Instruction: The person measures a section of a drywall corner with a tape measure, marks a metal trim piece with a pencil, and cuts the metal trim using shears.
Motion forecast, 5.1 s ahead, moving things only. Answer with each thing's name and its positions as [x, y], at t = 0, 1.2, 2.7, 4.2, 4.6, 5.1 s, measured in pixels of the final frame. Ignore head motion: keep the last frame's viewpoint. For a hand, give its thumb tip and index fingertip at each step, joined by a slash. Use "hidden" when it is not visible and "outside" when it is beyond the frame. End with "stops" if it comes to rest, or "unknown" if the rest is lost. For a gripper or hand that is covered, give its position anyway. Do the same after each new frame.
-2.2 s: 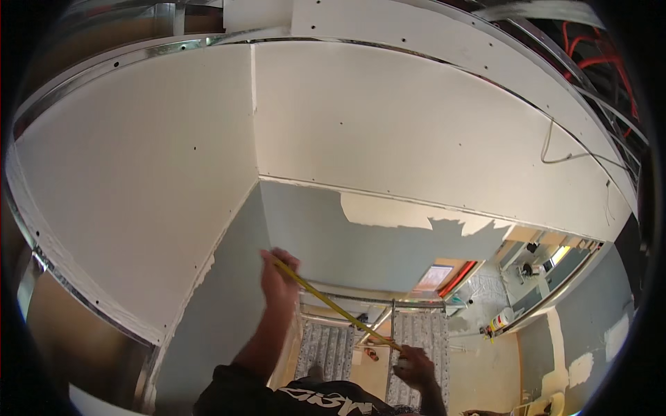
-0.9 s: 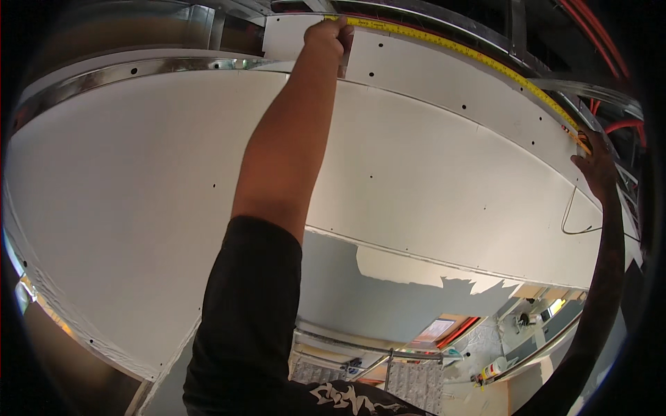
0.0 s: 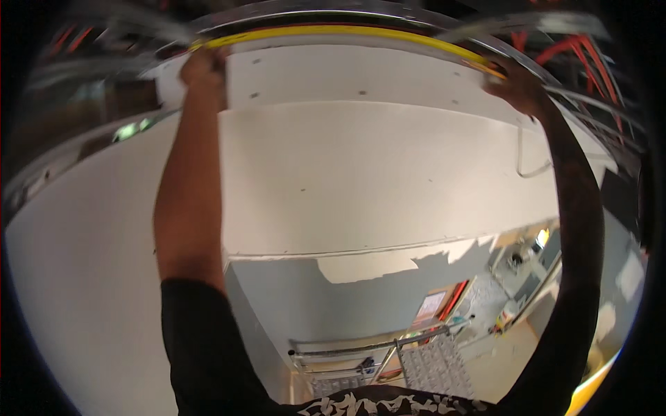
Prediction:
tape measure with yellow blade: [349, 30] [354, 21] [497, 190] hidden outside outside
yellow-orange pencil: [487, 71] [461, 40] hidden hidden hidden hidden
left hand: [207, 41]/[210, 42] [175, 50]/[175, 47] [223, 174]/[211, 163] outside outside outside
right hand: [489, 86]/[487, 56] [483, 63]/[487, 58] [502, 199]/[514, 163] unknown

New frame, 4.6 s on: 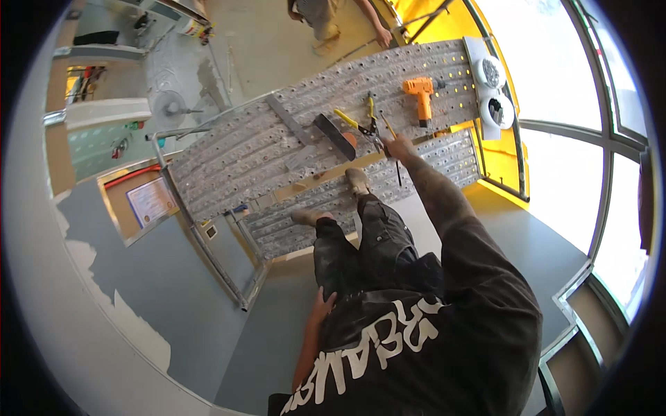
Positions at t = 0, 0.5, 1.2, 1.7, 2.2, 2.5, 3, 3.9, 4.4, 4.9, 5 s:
tape measure with yellow blade: [388, 149] [375, 115] stops
yellow-orange pencil: [388, 125] [396, 93] [385, 105] [385, 105] [385, 105] [385, 105] [385, 105] [370, 92] [325, 151] [394, 212] [403, 208]
left hand: [335, 290]/[321, 285] [338, 299]/[324, 282] [329, 290]/[310, 272] [305, 245]/[298, 234] [278, 215]/[276, 215] [302, 234]/[302, 235] [353, 294]/[346, 291] [373, 283]/[366, 280] [355, 269]/[345, 257] [393, 228]/[381, 220] [401, 223]/[391, 218]
right hand: [379, 135]/[393, 137] [381, 100]/[393, 100] [377, 144]/[383, 142] [397, 197]/[400, 197] [438, 222]/[436, 223] [421, 174]/[423, 170] [397, 130]/[399, 131] [378, 111]/[377, 111] [367, 169]/[357, 166] [421, 203]/[411, 198] [429, 202]/[421, 198]

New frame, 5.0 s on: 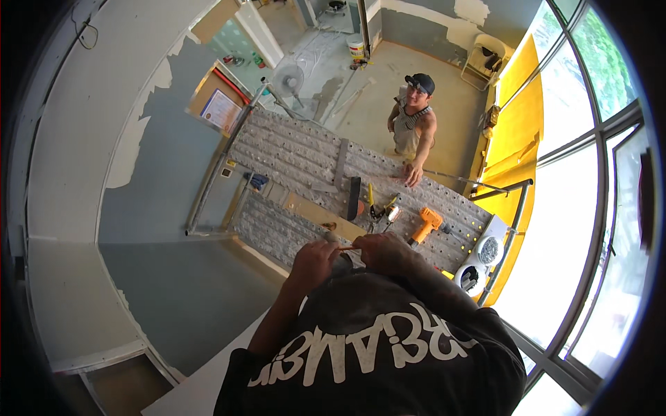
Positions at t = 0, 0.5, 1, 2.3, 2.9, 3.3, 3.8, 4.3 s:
yellow-orange pencil: [348, 249] [361, 253] [364, 253] [366, 210] [325, 195] [317, 183] [316, 190] [313, 197]
left hand: [338, 251]/[336, 245] [359, 254]/[355, 251] [361, 253]/[360, 260] [361, 214]/[361, 221] [318, 198]/[322, 204] [314, 188]/[318, 192] [312, 194]/[317, 197] [310, 201]/[315, 203]
right hand: [362, 253]/[361, 249] [374, 254]/[377, 255] [375, 247]/[372, 243] [412, 273]/[418, 269] [377, 200]/[383, 198] [381, 166]/[379, 169] [390, 151]/[389, 154] [383, 145]/[382, 149]

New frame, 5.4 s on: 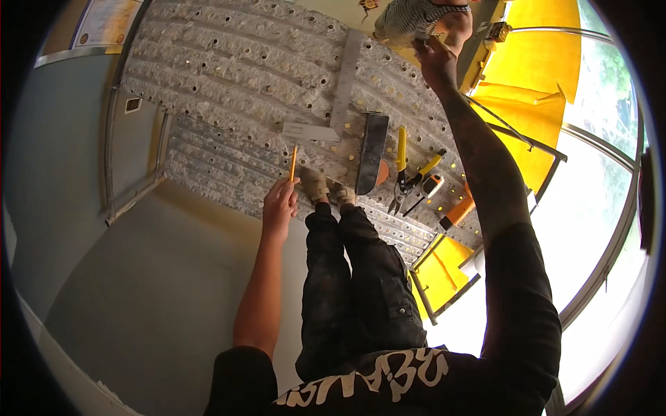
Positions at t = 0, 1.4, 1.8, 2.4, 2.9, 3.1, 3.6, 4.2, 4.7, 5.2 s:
yellow-orange pencil: [293, 164] [341, 141] [331, 130] [325, 126] [309, 93] [319, 40] [347, 23] [345, 22] [321, 22] [320, 23]
metal utility knife: [424, 36] [335, 206] [356, 212] [402, 175] [405, 132] [408, 70] [321, 2] [309, 6] [317, 14] [327, 21]
left hand: [291, 180]/[298, 178] [338, 160]/[349, 159] [329, 153]/[342, 150] [313, 149]/[323, 156] [290, 102]/[285, 99] [301, 46]/[297, 42] [332, 23]/[330, 21] [331, 25]/[328, 22] [301, 11]/[305, 8] [289, 10]/[300, 9]
right hand: [415, 42]/[418, 40] [353, 228]/[342, 199] [378, 224]/[358, 219] [395, 187]/[385, 192] [384, 168]/[386, 159] [387, 122]/[393, 114] [348, 54]/[361, 41] [338, 55]/[345, 34] stops

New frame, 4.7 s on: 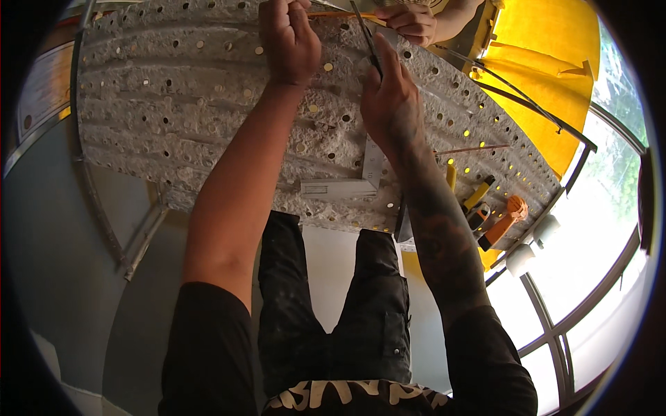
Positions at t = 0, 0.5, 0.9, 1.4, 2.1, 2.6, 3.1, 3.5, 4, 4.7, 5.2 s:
yellow-orange pencil: [338, 15] [335, 15] [359, 15] [363, 15] [364, 17] [362, 12] [356, 15] [353, 16] hidden hidden hidden
metal utility knife: [367, 40] [366, 42] [363, 41] [363, 33] [361, 24] [360, 24] [365, 34] [366, 31] [368, 33] [367, 37] [370, 39]
left hand: outside [279, 1]/outside [343, 15]/[338, 8] [344, 13]/[339, 9] [340, 17]/[338, 15] [343, 13]/[340, 12] [343, 19]/[341, 15] [341, 25]/[342, 17] [346, 18]/[344, 14] [340, 19]/[335, 15] [347, 16]/[342, 13]
right hand: [371, 68]/[382, 34] [367, 71]/[378, 36] [364, 70]/[377, 37] [364, 71]/[374, 31] [372, 65]/[373, 26] [368, 59]/[368, 21] [367, 64]/[372, 29] [379, 48]/[375, 15] [378, 59]/[378, 18] [375, 57]/[374, 17] [378, 52]/[376, 12]

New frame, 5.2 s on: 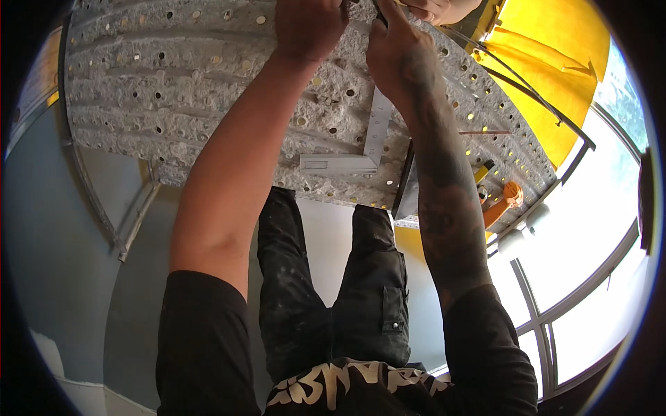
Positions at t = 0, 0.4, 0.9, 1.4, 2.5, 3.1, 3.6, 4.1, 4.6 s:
right hand: [387, 29]/outside [382, 29]/outside [382, 29]/outside [386, 42]/outside [385, 22]/outside [391, 16]/outside [397, 38]/outside [403, 42]/outside [399, 23]/outside

